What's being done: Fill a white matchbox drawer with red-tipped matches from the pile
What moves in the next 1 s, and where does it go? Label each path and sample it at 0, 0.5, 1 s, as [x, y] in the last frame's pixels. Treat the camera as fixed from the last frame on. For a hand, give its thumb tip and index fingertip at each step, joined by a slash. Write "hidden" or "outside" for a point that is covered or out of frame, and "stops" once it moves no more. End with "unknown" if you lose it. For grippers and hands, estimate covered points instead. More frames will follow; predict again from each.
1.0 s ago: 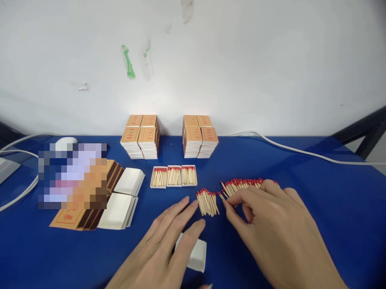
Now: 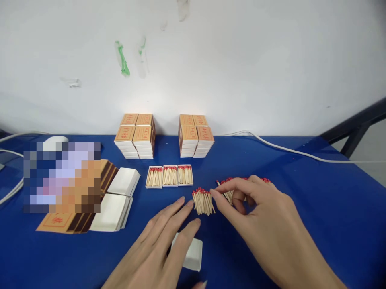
left hand: [191, 264]/[198, 220] [198, 278]/[200, 230] [198, 284]/[201, 231]
right hand: [217, 191]/[219, 200] [233, 196]/[229, 201] [234, 196]/[229, 207]

